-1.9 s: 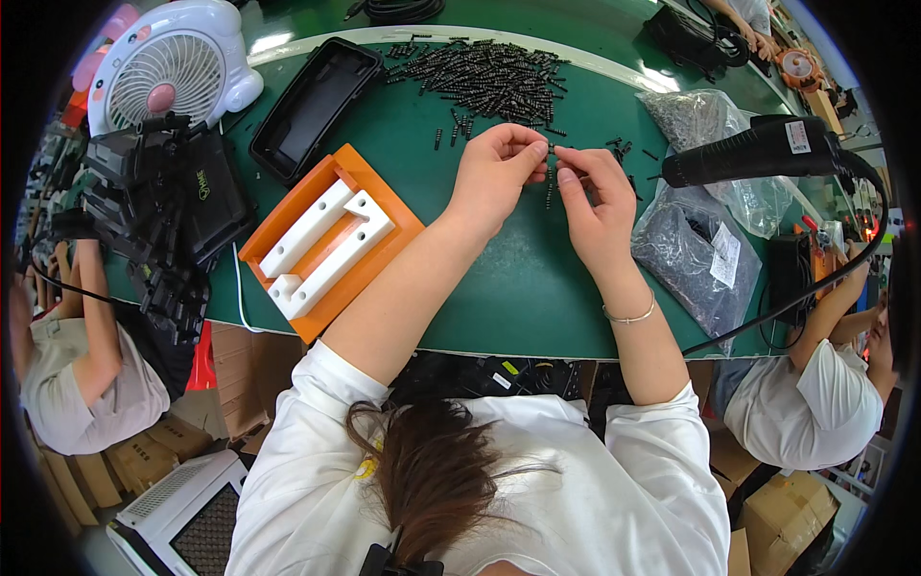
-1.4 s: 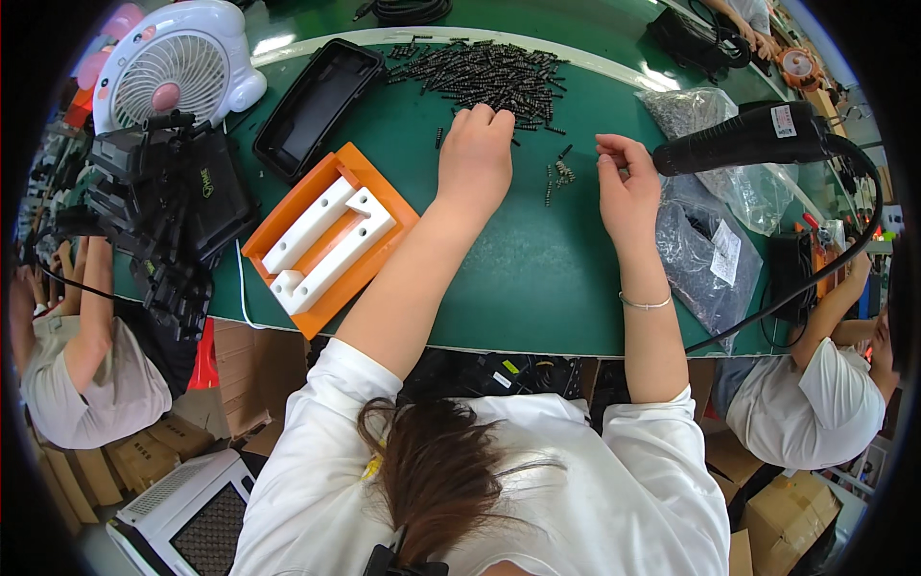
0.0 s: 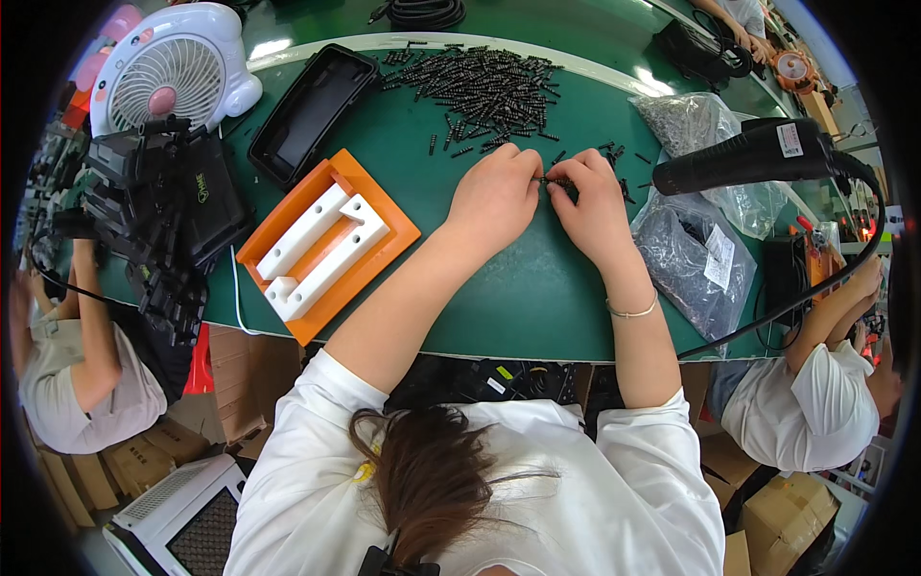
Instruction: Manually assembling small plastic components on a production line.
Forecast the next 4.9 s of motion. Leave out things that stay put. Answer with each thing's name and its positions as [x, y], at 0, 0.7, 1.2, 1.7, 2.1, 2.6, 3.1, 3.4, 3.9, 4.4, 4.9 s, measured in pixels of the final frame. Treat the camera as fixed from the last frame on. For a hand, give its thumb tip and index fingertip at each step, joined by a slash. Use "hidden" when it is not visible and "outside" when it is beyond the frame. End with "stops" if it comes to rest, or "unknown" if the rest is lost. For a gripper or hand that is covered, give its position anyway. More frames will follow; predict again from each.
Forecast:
tangle of small metal springs: [544, 180] [556, 167] stops
left hand: [531, 184]/[530, 177] [549, 177]/[553, 165] [549, 177]/[550, 161] [547, 167]/[546, 163] [550, 162]/[546, 161] [545, 159]/[543, 155] [545, 161]/[544, 160] stops
right hand: [557, 186]/[558, 177] [560, 172]/[565, 150] [561, 176]/[564, 154] [555, 179]/[562, 156] [552, 180]/[563, 151] [546, 180]/[549, 177] [558, 170]/[556, 169] [558, 171]/[558, 169] [561, 170]/[558, 169] [555, 171]/[557, 163] [555, 173]/[565, 156]

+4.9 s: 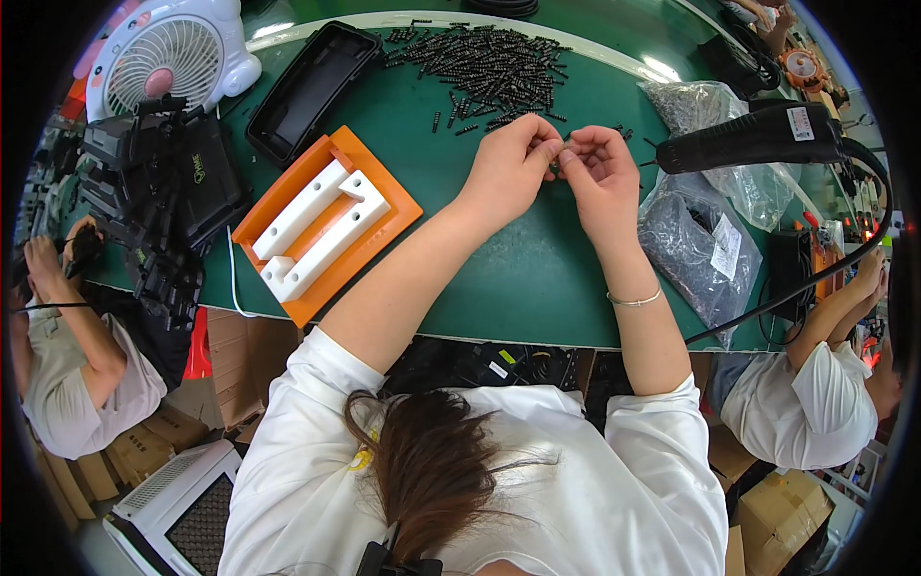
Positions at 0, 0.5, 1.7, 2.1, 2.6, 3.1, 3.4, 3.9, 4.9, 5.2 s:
left hand: [560, 144]/[559, 145] [556, 143]/[555, 149] [554, 143]/[553, 144] [553, 145]/[551, 143] [546, 134]/[543, 134] [551, 139]/[549, 141] unknown
right hand: [563, 154]/[573, 137] [561, 157]/[574, 136] [567, 154]/[570, 146] [561, 157]/[571, 141] [605, 144]/[602, 133] [584, 148]/[580, 137] [573, 149]/[561, 135] [569, 137]/[567, 129] [575, 131]/[578, 121] [574, 131]/[577, 121]

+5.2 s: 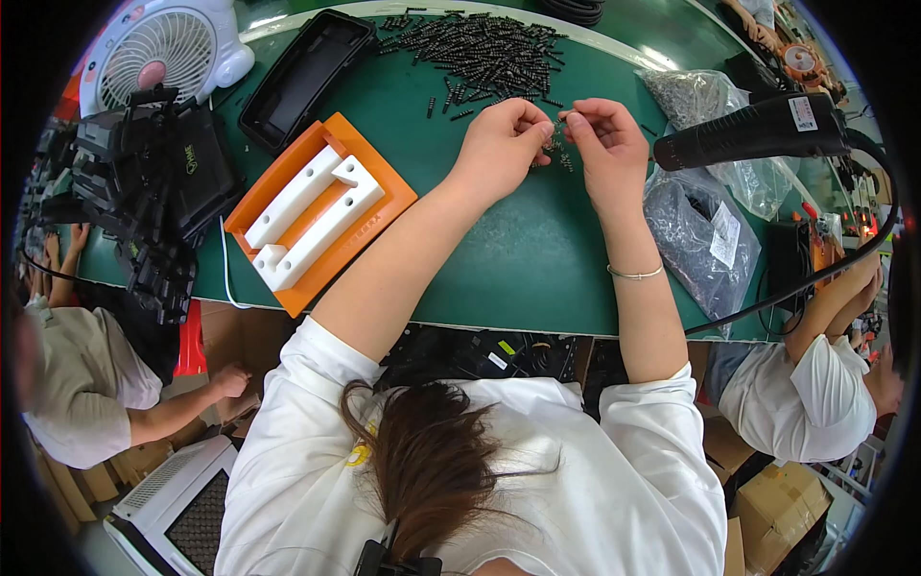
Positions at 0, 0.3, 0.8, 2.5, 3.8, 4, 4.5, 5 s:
tangle of small metal springs: [557, 134] [557, 134] [558, 132] [563, 137] [563, 149] stops
small black pin: [566, 115] [565, 117] [566, 115] [569, 124] [568, 129] stops
right hand: [571, 117]/[574, 107] [566, 121]/[572, 110] [568, 121]/[575, 107] [576, 122]/[581, 111] [572, 129]/[577, 119] stops

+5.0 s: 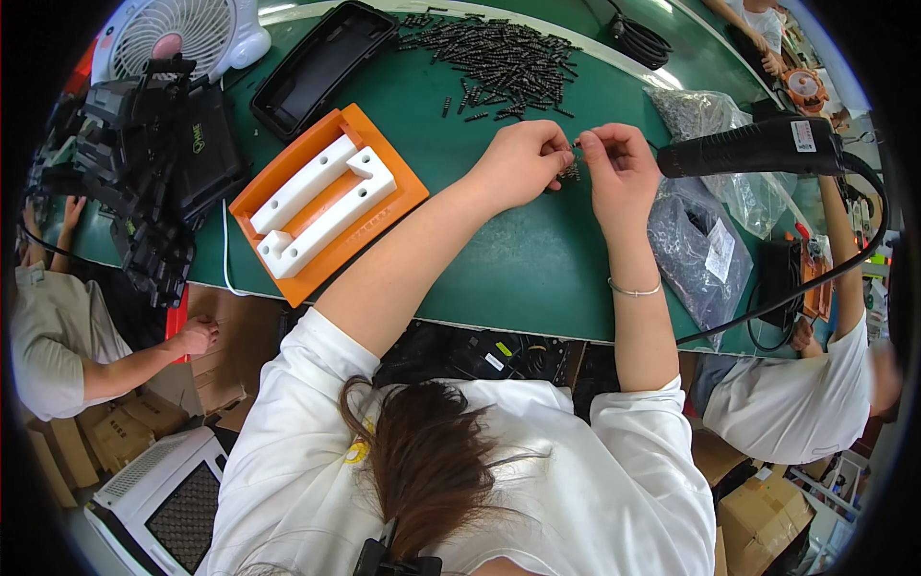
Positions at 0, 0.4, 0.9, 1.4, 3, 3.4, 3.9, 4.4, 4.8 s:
tangle of small metal springs: [573, 157] [566, 155] [567, 154] [568, 152] [555, 152] [552, 135] stops
small black pin: [577, 143] [565, 146] [573, 138] [570, 142] [557, 149] hidden hidden hidden hidden
left hand: [572, 156]/[563, 160] [567, 156]/[561, 158] [565, 154]/[562, 155] [565, 152]/[559, 154] [553, 156]/[554, 151] [548, 134]/[542, 136] [546, 127]/[540, 129] stops
right hand: [583, 136]/[592, 135] [573, 144]/[581, 139] [572, 144]/[579, 129] [577, 140]/[577, 128] [562, 156]/[570, 147] [581, 144]/[595, 144] [580, 141]/[594, 147] [581, 134]/[584, 129] [566, 117]/[563, 111]

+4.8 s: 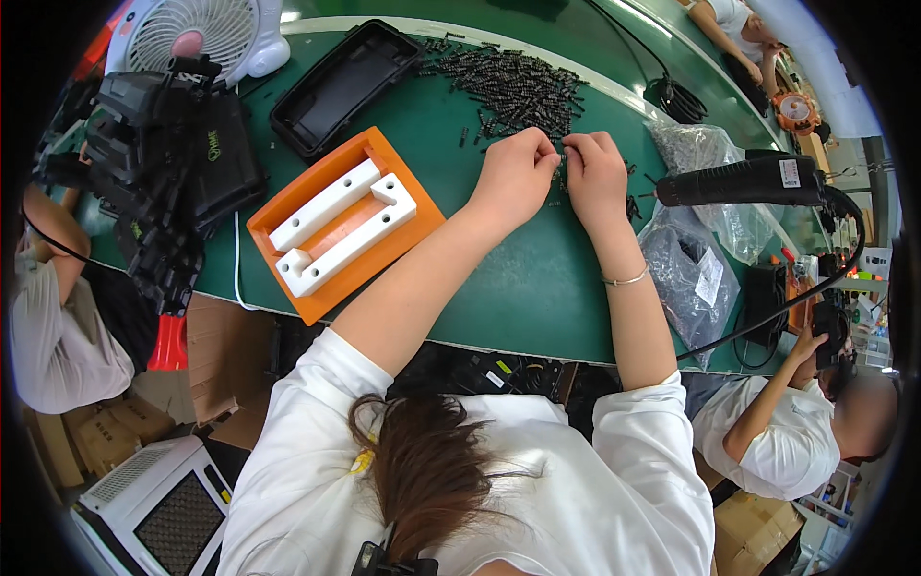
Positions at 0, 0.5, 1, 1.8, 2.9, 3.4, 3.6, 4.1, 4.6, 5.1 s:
right hand: [572, 151]/[569, 144] [623, 162]/[624, 149] [616, 159]/[621, 155] [577, 163]/[578, 157] [581, 173]/[583, 166] [603, 191]/[602, 177] [606, 211]/[605, 193] [605, 168]/[602, 157] [581, 163]/[582, 155] [576, 161]/[580, 156]

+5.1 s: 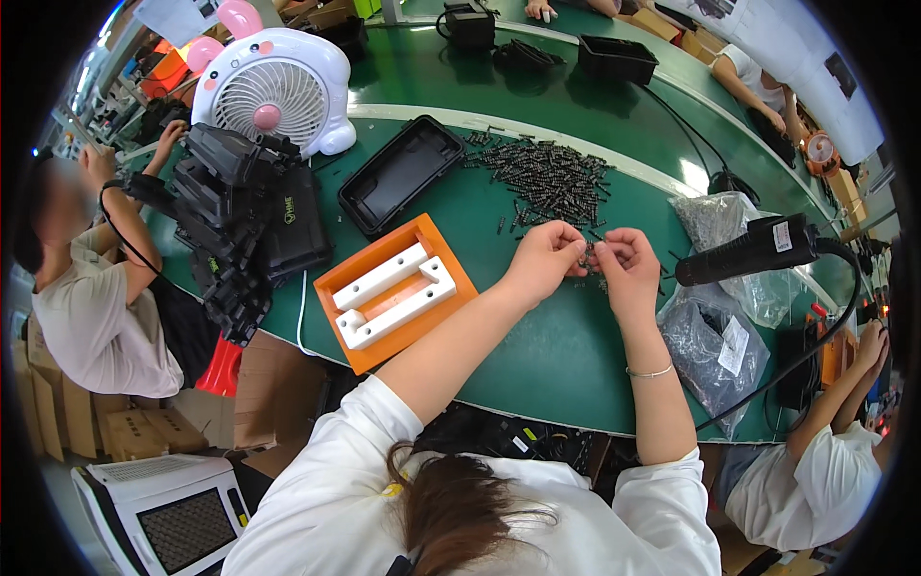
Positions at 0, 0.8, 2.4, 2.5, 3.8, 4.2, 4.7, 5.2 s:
right hand: [600, 244]/[604, 239] [603, 245]/[609, 246] [626, 250]/[622, 236] [627, 250]/[622, 235] [608, 247]/[609, 240] [613, 238]/[614, 221] [664, 242]/[665, 238] [639, 244]/[641, 243]

